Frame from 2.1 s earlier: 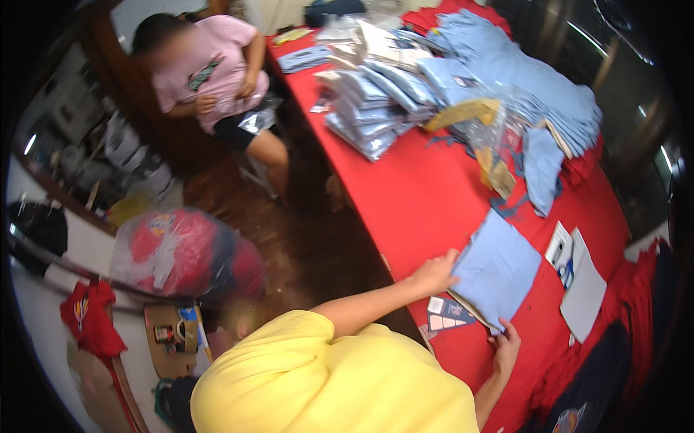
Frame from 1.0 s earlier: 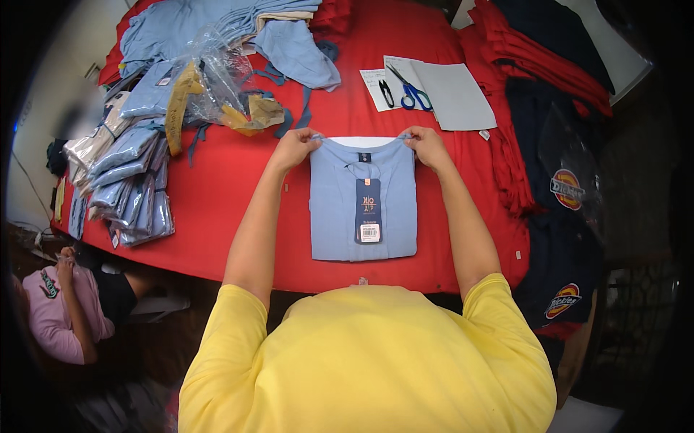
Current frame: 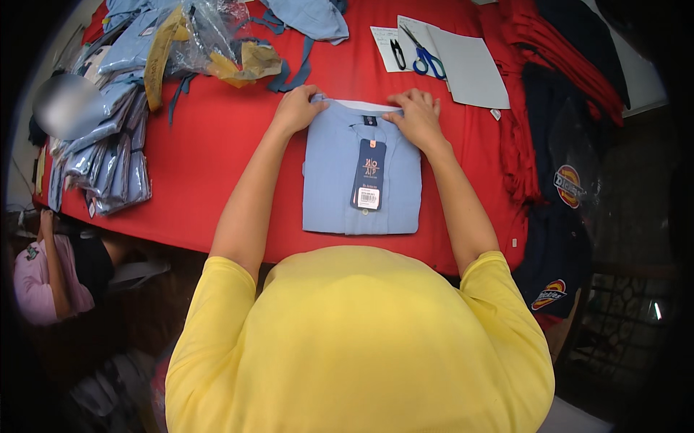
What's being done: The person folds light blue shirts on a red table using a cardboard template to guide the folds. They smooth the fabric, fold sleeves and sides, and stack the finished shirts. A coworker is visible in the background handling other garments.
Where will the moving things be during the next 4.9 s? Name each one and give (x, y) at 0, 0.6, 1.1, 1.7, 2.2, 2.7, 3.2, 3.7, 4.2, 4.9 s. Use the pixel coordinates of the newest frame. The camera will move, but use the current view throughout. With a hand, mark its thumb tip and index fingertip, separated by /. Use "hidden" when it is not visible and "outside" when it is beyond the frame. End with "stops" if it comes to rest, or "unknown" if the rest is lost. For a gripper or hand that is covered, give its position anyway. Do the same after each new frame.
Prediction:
black thread snips: (398, 54) (398, 54) (398, 54) (398, 54) (410, 112) (420, 193) (381, 219) (386, 213) (423, 73) (391, 70)
left hand: (326, 105)/(320, 97) (361, 208)/(376, 180) (337, 195)/(354, 174) (366, 223)/(365, 218) (373, 217)/(370, 211) (373, 207)/(372, 204) (367, 200)/(360, 197) (360, 210)/(353, 206) (330, 201)/(316, 184) (357, 191)/(349, 153)
right hand: (388, 118)/(392, 104) (374, 225)/(380, 222) (387, 216)/(389, 216) (401, 116)/(399, 110) (401, 50)/(401, 50) (415, 198)/(414, 180) (381, 226)/(385, 215) (388, 214)/(393, 205) (417, 78)/(426, 71) (443, 83)/(451, 76)

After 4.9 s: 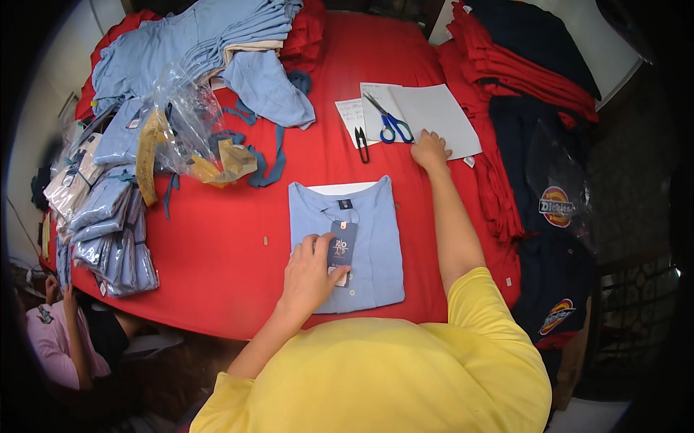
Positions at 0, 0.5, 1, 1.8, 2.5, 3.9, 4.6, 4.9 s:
folded light blue shirt with tag: (346, 246) (346, 246) (346, 246) (343, 246) (353, 242) (352, 244) (341, 256) (233, 283)
left hand: (344, 270)/(331, 238) (353, 275)/(342, 246) (335, 257)/(329, 241) (296, 222)/(291, 219) (316, 206)/(300, 183) (312, 208)/(316, 193) (296, 230)/(295, 201) (187, 257)/(187, 232)
right hand: (415, 142)/(422, 131) (414, 146)/(424, 135) (487, 143)/(489, 135) (388, 178)/(373, 160) (396, 187)/(396, 178) (400, 191)/(395, 186) (384, 207)/(375, 196) (271, 232)/(260, 224)

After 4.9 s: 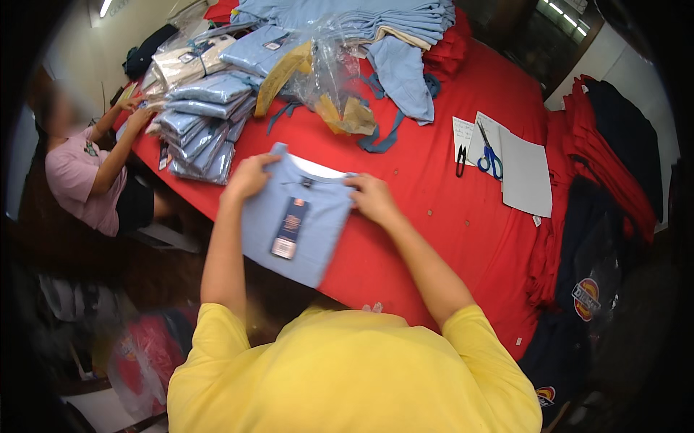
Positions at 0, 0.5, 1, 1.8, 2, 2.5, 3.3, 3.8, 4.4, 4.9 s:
folded light blue shirt with tag: (296, 218) (260, 180) stops
black thread snips: (461, 161) (461, 161) (461, 161) (461, 161) (461, 161) (461, 161) (479, 165) (472, 280) (449, 252) (461, 245)
light blue long-sleeved buttoned shirt: (347, 11) (347, 11) outside (503, 223) (505, 203) (430, 253) (422, 247) (422, 247) (422, 247) (427, 252)
left hand: (267, 175)/(278, 155) (290, 160)/(295, 142) (387, 209)/(390, 192) (406, 95)/(402, 77) (359, 110)/(354, 87) (399, 239)/(404, 228) (434, 259)/(441, 232) (425, 240)/(436, 222) (427, 240)/(438, 227) (439, 245)/(438, 240)
right hand: (353, 193)/(347, 182) (386, 68)/(383, 71) outside (598, 286)/(596, 284) (570, 336)/(570, 334) (484, 251)/(481, 244) (479, 160)/(476, 155) (461, 277)/(465, 266) (437, 254)/(445, 243) (452, 248)/(458, 238)

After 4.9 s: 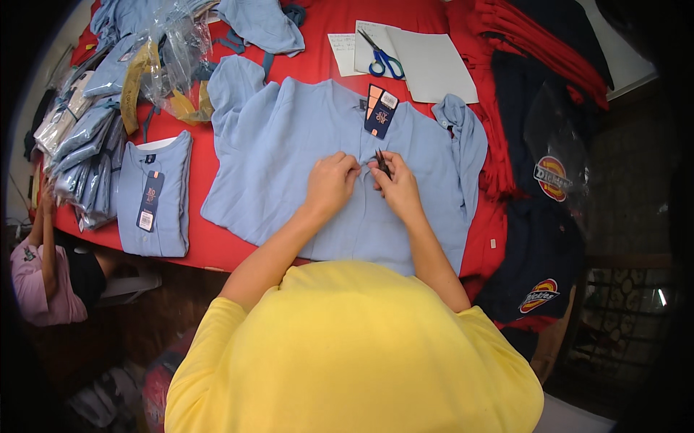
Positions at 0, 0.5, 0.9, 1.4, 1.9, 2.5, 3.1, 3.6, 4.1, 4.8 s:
black thread snips: (383, 165) (367, 184) (365, 182) (370, 142) (387, 137) (384, 146) (380, 153) (379, 159) (379, 157) (365, 158)
left hand: (357, 173)/(354, 168) (347, 166)/(344, 161) (336, 168)/(333, 161) (341, 169)/(341, 152) (356, 158)/(360, 146) (356, 147)/(353, 142) (352, 144)/(350, 145) (351, 152)/(349, 151) (352, 146)/(349, 146) (352, 144)/(349, 141)
right hand: (373, 171)/(378, 157) (366, 190)/(368, 177) (365, 188)/(366, 177) (363, 147)/(366, 141) (375, 137)/(375, 141) (375, 153)/(382, 139) (372, 162)/(380, 148) (368, 166)/(378, 157) (369, 164)/(376, 153) (360, 168)/(366, 159)

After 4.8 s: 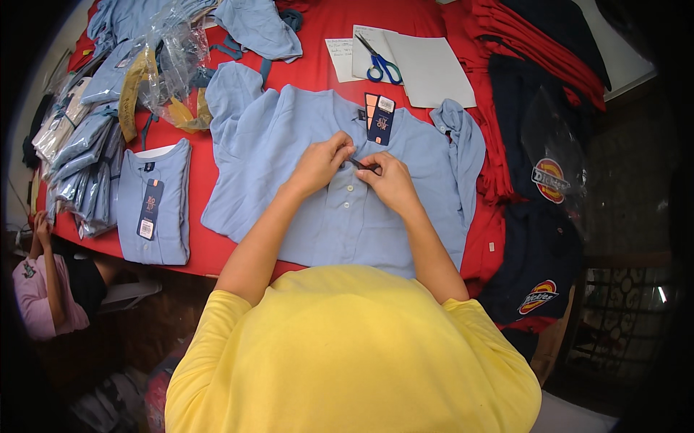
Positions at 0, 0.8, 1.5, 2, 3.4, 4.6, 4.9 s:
black thread snips: (363, 166) (365, 99) (342, 48) stops
light blue long-sleeved buttoned shirt: (348, 191) (332, 184) (341, 188) (329, 189) (466, 114) (356, 164) (350, 167)
left hand: (350, 151)/(346, 147) (252, 237)/(249, 246) (270, 120)/(269, 110) (202, 107)/(205, 97) outside (269, 243)/(247, 249) (254, 241)/(244, 235)
right hand: (358, 174)/(364, 165) (361, 106)/(364, 93) (436, 152)/(438, 142) (460, 169)/(461, 157) (586, 233)/(589, 222) (448, 248)/(467, 240) (469, 221)/(469, 214)

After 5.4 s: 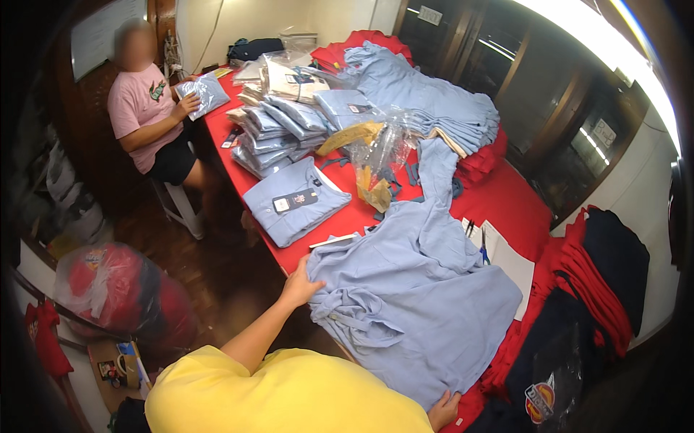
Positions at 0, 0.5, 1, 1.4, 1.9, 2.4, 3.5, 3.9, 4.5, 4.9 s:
light blue long-sleeved buttoned shirt: (415, 298) (406, 300) (412, 297) (409, 301) (412, 316) (407, 314) (400, 291) (403, 279) (396, 283) (391, 289)
clear plastic bag with yellow tape: (371, 154) (371, 154) (371, 154) (371, 154) (371, 154) (371, 154) (371, 154) (367, 135) (364, 150) (364, 150)
left hand: (319, 281)/(307, 257) (296, 289)/(296, 265) (313, 289)/(303, 273) (296, 287)/(314, 278) (287, 269)/(282, 260) (281, 299)/(288, 292) (400, 208)/(405, 206) (397, 187)/(401, 178) (375, 223)/(378, 221) (364, 193)/(359, 193)
right hand: (447, 392)/(449, 397) (452, 392)/(456, 392) (455, 390)/(464, 388) (459, 395)/(479, 382) (479, 418)/(493, 403) (432, 387)/(445, 377) (439, 257)/(443, 250) (479, 267)/(476, 266) (427, 229)/(428, 221) (407, 239)/(421, 227)

